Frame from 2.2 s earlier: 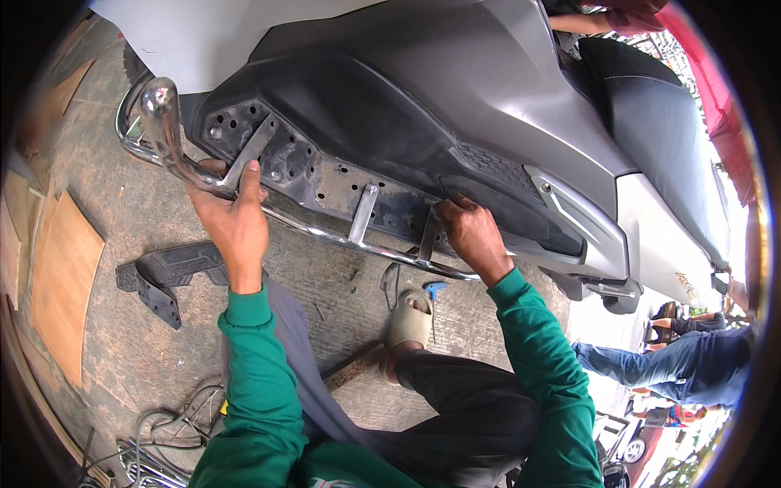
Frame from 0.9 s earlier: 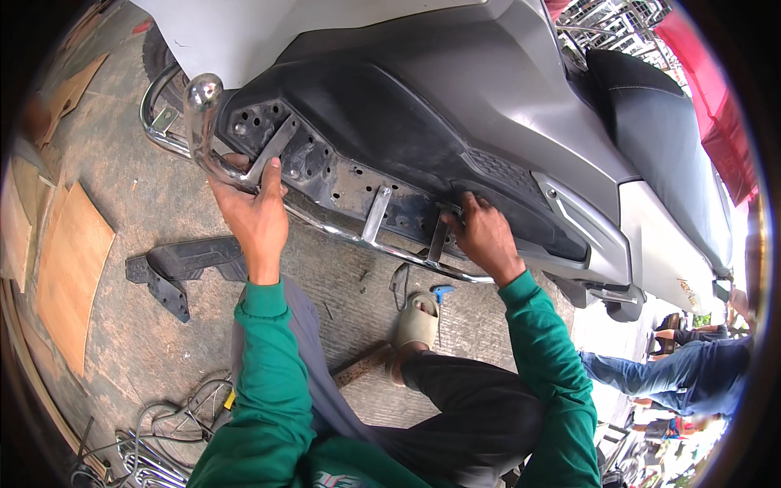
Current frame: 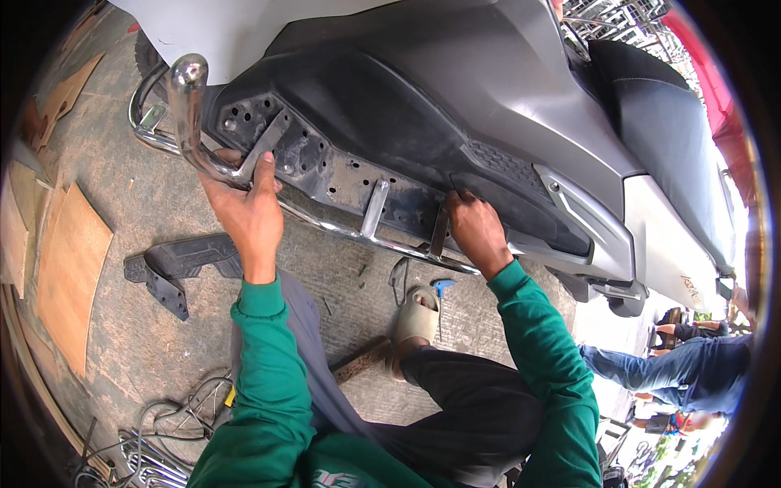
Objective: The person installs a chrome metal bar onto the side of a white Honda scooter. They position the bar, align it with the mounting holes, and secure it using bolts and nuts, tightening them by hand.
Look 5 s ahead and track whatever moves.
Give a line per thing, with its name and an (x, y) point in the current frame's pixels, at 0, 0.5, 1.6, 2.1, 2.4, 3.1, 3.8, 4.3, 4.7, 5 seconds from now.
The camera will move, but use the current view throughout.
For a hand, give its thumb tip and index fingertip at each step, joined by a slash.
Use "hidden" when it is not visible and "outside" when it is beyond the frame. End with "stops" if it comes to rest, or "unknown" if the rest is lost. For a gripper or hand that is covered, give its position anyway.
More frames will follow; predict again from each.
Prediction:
chrome bar with three mounting tabs: (343, 232) (343, 231) (343, 232) (343, 232) (343, 232) (339, 229) (312, 216) (311, 222) (309, 222) (321, 223)
left hand: (268, 156)/(235, 150) (267, 153)/(234, 153) (265, 153)/(228, 149) (267, 153)/(233, 149) (268, 141)/(229, 142) (261, 153)/(204, 148) (355, 209)/(351, 209) (349, 206)/(348, 203) (351, 206)/(350, 210) (322, 216)/(303, 215)
right hand: (454, 209)/(453, 204) (454, 210)/(451, 203) (450, 208)/(451, 199) (454, 205)/(452, 200) (444, 202)/(453, 202) (444, 200)/(447, 194) (430, 199)/(433, 191) (428, 204)/(432, 197) stops

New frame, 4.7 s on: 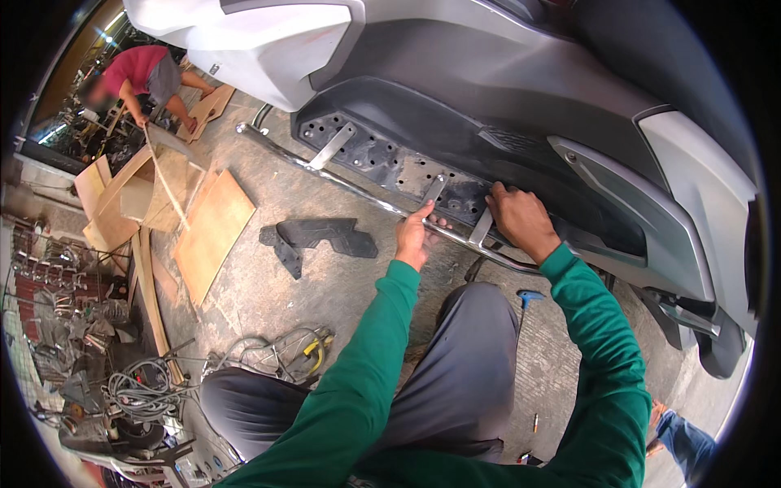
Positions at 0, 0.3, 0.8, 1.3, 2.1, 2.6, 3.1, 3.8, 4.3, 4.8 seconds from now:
left hand: (429, 200)/(432, 204) (401, 205)/(397, 207) (319, 153)/(319, 160) (327, 152)/(323, 159) (331, 148)/(331, 156) stops
right hand: (490, 200)/(501, 196) (487, 199)/(498, 196) (491, 198)/(498, 197) (495, 200)/(502, 198) (511, 205)/(504, 194) (505, 207)/(505, 198) stops

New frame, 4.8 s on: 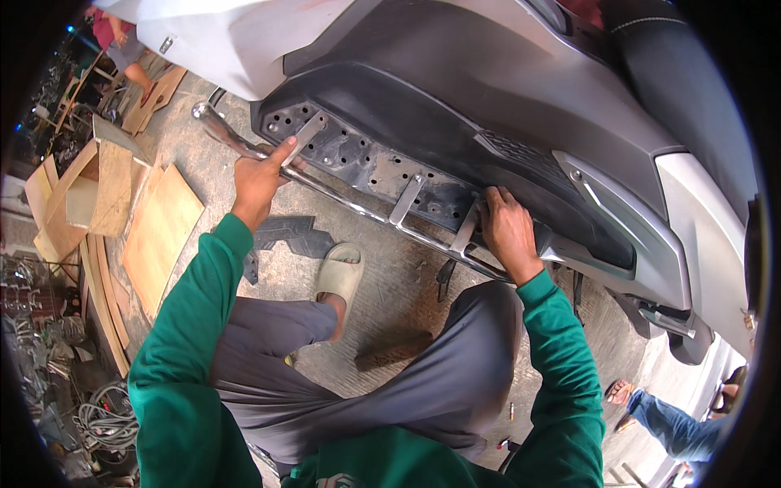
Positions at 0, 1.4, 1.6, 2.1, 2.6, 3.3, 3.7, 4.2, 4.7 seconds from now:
left hand: (296, 138)/(293, 150) (292, 138)/(289, 150) (292, 139)/(289, 150) (294, 138)/(291, 150) (296, 137)/(294, 147) (297, 136)/(294, 145) (296, 134)/(293, 144) (296, 135)/(293, 146) (273, 139)/(274, 148)
right hand: (484, 207)/(490, 199) (477, 202)/(473, 195) (484, 202)/(479, 193) (485, 201)/(486, 199) (475, 203)/(495, 207) (468, 200)/(484, 203) (479, 201)/(480, 197) (481, 197)/(483, 194) (529, 273)/(538, 270)

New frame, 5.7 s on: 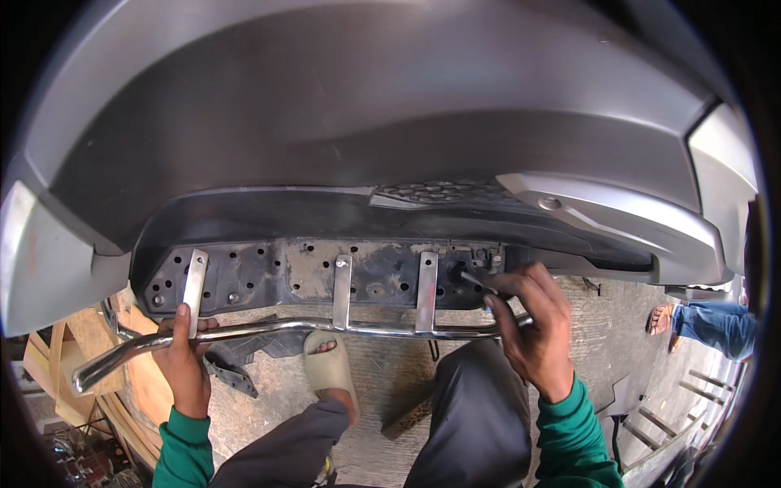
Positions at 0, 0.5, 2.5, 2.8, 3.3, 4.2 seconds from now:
small silver bolt: (471, 278) (466, 261) (434, 256) (430, 255) stops
left hand: (179, 307)/(185, 321) (177, 314)/(185, 334) (191, 317)/(197, 332) stops
right hand: (497, 300)/(495, 285) (471, 267)/(476, 254) (438, 265)/(442, 257) (435, 267)/(434, 248) (433, 265)/(438, 253) (432, 258)/(439, 252)

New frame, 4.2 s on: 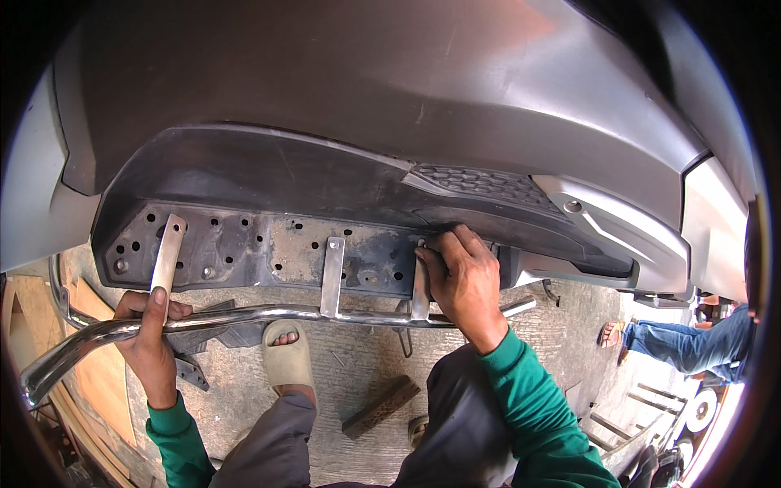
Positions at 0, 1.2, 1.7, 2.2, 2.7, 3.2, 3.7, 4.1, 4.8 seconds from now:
right hand: (425, 251)/(433, 246) (432, 254)/(431, 241) (430, 252)/(436, 246) (432, 252)/(439, 248) (436, 258)/(438, 245) (432, 258)/(436, 248) (430, 261)/(436, 250) stops

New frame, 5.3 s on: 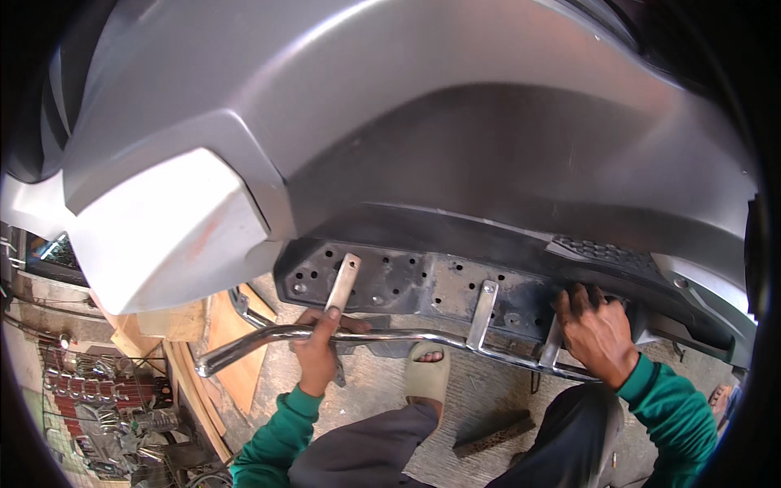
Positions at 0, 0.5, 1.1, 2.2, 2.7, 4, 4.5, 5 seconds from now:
chrome bar with three mounting tabs: (444, 339) (445, 339) (437, 343) (427, 349) (426, 352) stops
left hand: (330, 313)/(331, 323) (329, 303)/(338, 317) (336, 303)/(348, 313) (332, 310)/(345, 312) (332, 304)/(340, 319) stops
right hand: (572, 320)/(567, 291) (573, 311)/(574, 284) (576, 306)/(573, 281) (588, 300)/(580, 282) (589, 301)/(575, 281) (588, 296)/(580, 277) (589, 298)/(579, 277) (576, 300)/(581, 283)

